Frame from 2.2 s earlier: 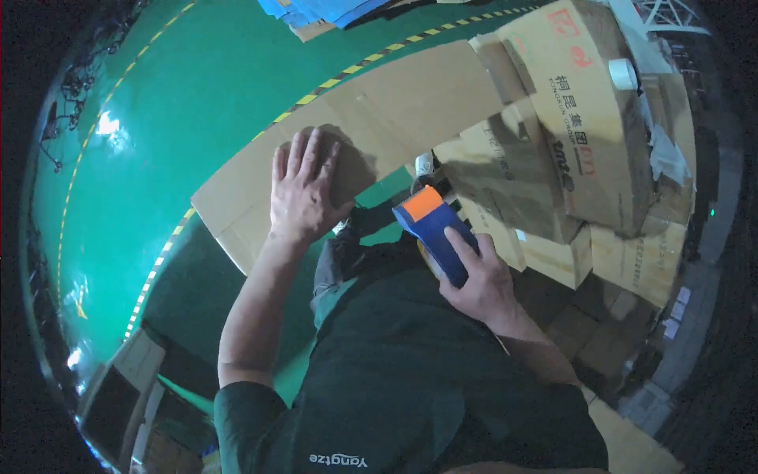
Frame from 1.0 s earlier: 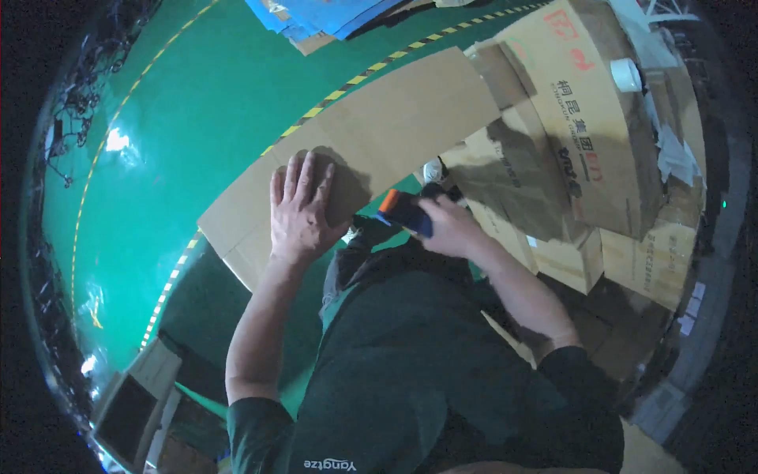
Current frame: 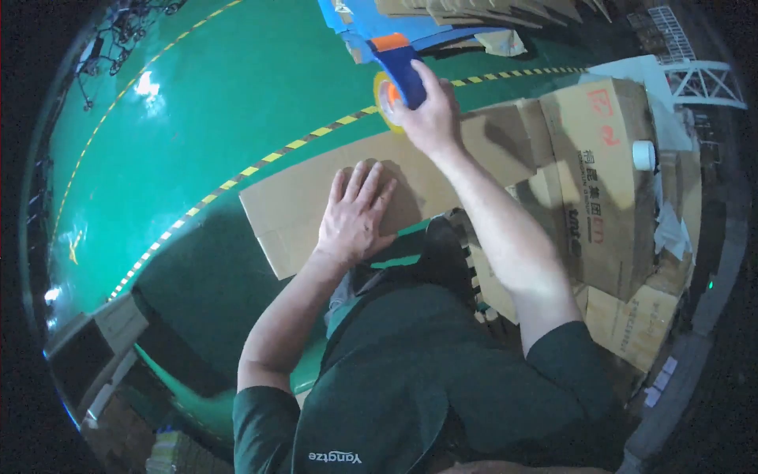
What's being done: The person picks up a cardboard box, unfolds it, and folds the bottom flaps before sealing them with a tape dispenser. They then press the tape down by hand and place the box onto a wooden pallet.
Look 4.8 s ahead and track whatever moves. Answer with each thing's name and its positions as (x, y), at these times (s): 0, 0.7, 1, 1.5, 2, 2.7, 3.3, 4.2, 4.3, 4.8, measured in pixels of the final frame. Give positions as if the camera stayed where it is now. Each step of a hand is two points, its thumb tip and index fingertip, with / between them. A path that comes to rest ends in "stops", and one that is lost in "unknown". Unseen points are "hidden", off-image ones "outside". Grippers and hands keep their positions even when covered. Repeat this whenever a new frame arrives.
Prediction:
long brown cardboard box: (385, 184) (407, 154) (407, 154) (407, 154) (407, 154) (407, 154) (395, 166) (387, 166) (380, 172) (377, 176)
blue and orange tape dispenser: (397, 77) (332, 227) (312, 239) (290, 233) (270, 231) (275, 231) (277, 228) (316, 210) (347, 197) (437, 169)
left hand: (395, 231)/(394, 182) (259, 221)/(273, 231) (257, 237)/(270, 237) (227, 247)/(233, 247) (229, 249)/(233, 252) (258, 236)/(265, 243) (278, 255)/(256, 229) (281, 246)/(255, 227) stops
right hand: (398, 105)/(418, 68) (386, 241)/(339, 227) (367, 241)/(312, 240) (340, 241)/(283, 230) (314, 232)/(261, 224) (317, 232)/(266, 226) (318, 233)/(269, 222) (365, 219)/(313, 201) (398, 210)/(344, 189) (479, 187)/(440, 159)

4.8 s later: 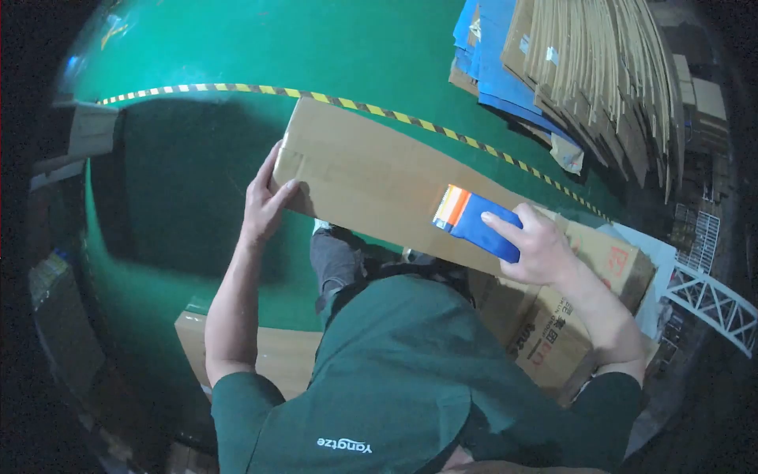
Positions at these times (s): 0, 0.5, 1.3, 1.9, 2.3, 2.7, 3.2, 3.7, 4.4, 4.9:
long brown cardboard box: (400, 184) (399, 185) (409, 191) (423, 205) (418, 204) (385, 183) (395, 186) (405, 185) (425, 193) (427, 224)
blue and orange tape dispenser: (478, 222) (468, 220) (469, 222) (549, 258) (545, 256) (499, 244) (529, 281) (516, 267) (509, 251) (514, 223)
left hand: (295, 178)/(283, 145) (307, 182)/(286, 142) (413, 166)/(417, 125) (417, 158)/(412, 121) (454, 175)/(459, 149) (459, 181)/(464, 161) (466, 178)/(459, 150) (463, 177)/(458, 150) (461, 175)/(454, 152) (441, 187)/(429, 167)
right hand: (498, 261)/(489, 217) (495, 258)/(481, 216) (490, 259)/(479, 220) (559, 288)/(557, 257) (554, 282)/(550, 252) (510, 273)/(509, 248) (533, 309)/(539, 278) (523, 291)/(520, 264) (511, 269)/(518, 247) (510, 241)/(525, 211)

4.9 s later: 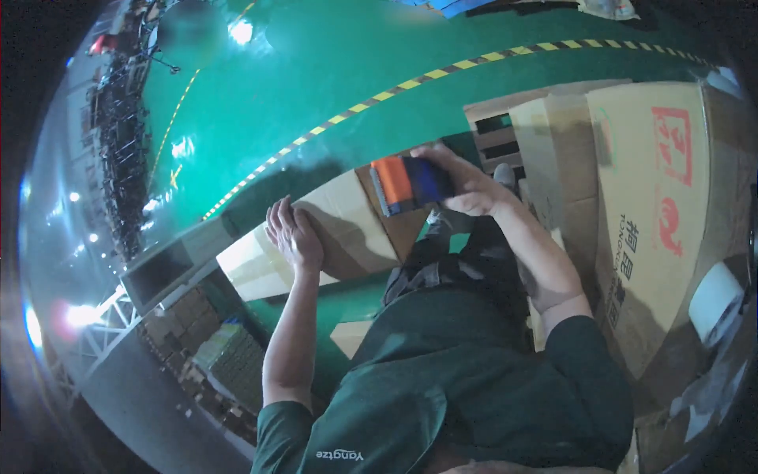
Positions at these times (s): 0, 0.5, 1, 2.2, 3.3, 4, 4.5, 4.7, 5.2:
blue and orange tape dispenser: (411, 182) (447, 182) (385, 188) (374, 250) (397, 249) (436, 336) (441, 298) (439, 289) (443, 318)
left hand: (294, 212)/(286, 199) (354, 169)/(347, 148) (336, 149)/(323, 165) (397, 149)/(397, 157) (365, 289)/(371, 243) (373, 273)/(374, 235) (377, 274)/(377, 245) (388, 279)/(398, 275) (385, 272)/(404, 266)
right hand: (436, 202)/(412, 159) (452, 222)/(459, 164) (393, 245)/(360, 196) (347, 305)/(351, 247) (378, 297)/(390, 254) (419, 370)/(436, 358) (429, 337)/(448, 319) (428, 327)/(448, 312) (423, 359)/(450, 338)

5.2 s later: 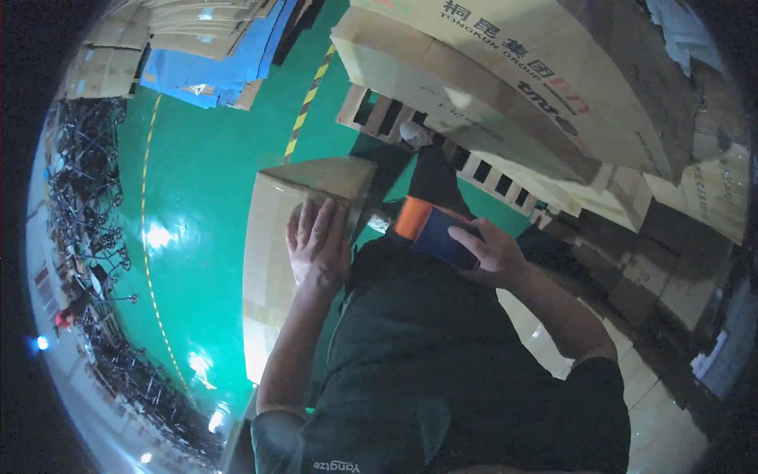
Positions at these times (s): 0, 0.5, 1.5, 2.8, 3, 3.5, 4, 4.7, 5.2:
long brown cardboard box: (294, 255) (295, 251) (301, 248) (263, 252) (266, 256) (261, 238) (260, 231) (269, 230) (275, 228)
blue and orange tape dispenser: (435, 231) (430, 225) (528, 129) (645, 44) stops
left hand: (339, 233)/(342, 208) (334, 230)/(333, 208) (328, 225)/(327, 198) (322, 236)/(311, 208) (288, 220)/(242, 199) (323, 226)/(263, 202) (324, 221)/(272, 195) (321, 220)/(290, 194) (309, 208)/(296, 189)
right hand: (453, 276)/(451, 231) (448, 267)/(441, 221) (541, 152)/(555, 111) (375, 197)/(376, 202) (374, 189)/(364, 188) (288, 184)/(300, 183) (287, 192)/(294, 190) (284, 190)/(296, 191) (286, 190)/(302, 186)

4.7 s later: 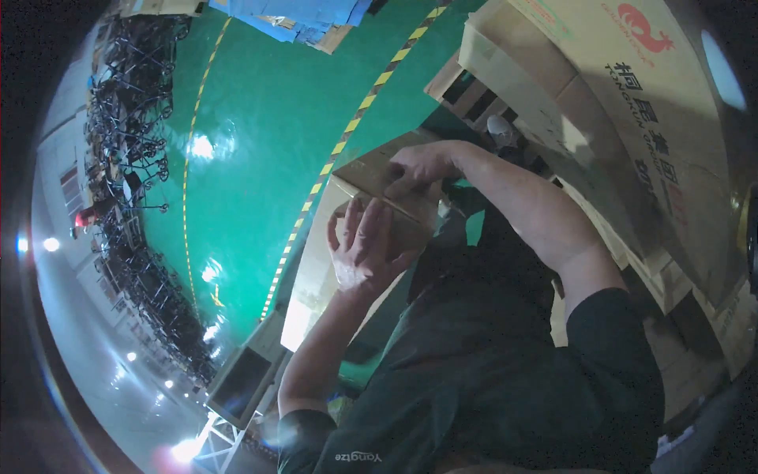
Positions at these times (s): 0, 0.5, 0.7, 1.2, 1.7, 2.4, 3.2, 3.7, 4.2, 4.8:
long brown cardboard box: (355, 243) (360, 242) (368, 241) (377, 240) (378, 244) (367, 239) (377, 243) (382, 251) (360, 259) (311, 320)
left hand: (412, 243)/(387, 208) (400, 221)/(395, 204) (412, 221)/(403, 202) (415, 226)/(412, 213) (411, 237)/(432, 229) (345, 177)/(326, 165) (339, 180)/(337, 164) (356, 183)/(356, 184) (341, 185)/(344, 191) (342, 342)/(354, 337)
right hand: (380, 200)/(389, 194) (382, 199)/(397, 192) (389, 199)/(399, 192) (442, 180)/(445, 187) (525, 167)/(514, 167) (506, 169)/(499, 166) (452, 268)/(458, 232) (415, 241)/(415, 195) (365, 171)/(360, 147) (276, 257)/(288, 233)

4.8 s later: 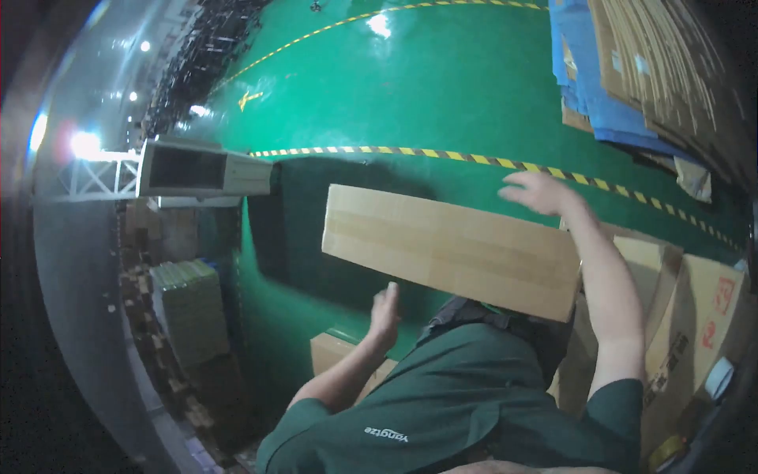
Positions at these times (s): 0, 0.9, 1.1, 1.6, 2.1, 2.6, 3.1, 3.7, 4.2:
long brown cardboard box: (450, 249) (472, 181) (472, 194) (471, 223) (517, 241) (502, 241) (481, 231) stops
blue and orange tape dispenser: (672, 451) (672, 451) (672, 451) (672, 451) (672, 451) (663, 465) (663, 293) (624, 235) (616, 226)
left hand: (401, 281)/(403, 287) (437, 153)/(441, 145) (443, 168)/(448, 158) (565, 218)/(555, 185) (565, 229)/(567, 186) (548, 214)/(554, 190) (645, 227)/(637, 265) (605, 187)/(599, 196) (566, 188)/(566, 192)
right hand: (505, 188)/(514, 187) (438, 225)/(435, 229) (453, 245)/(456, 248) (573, 241)/(568, 250) (664, 444)/(668, 447) (659, 467)/(661, 465) (656, 332)/(676, 306) (614, 282)/(640, 242) (595, 283)/(622, 243)

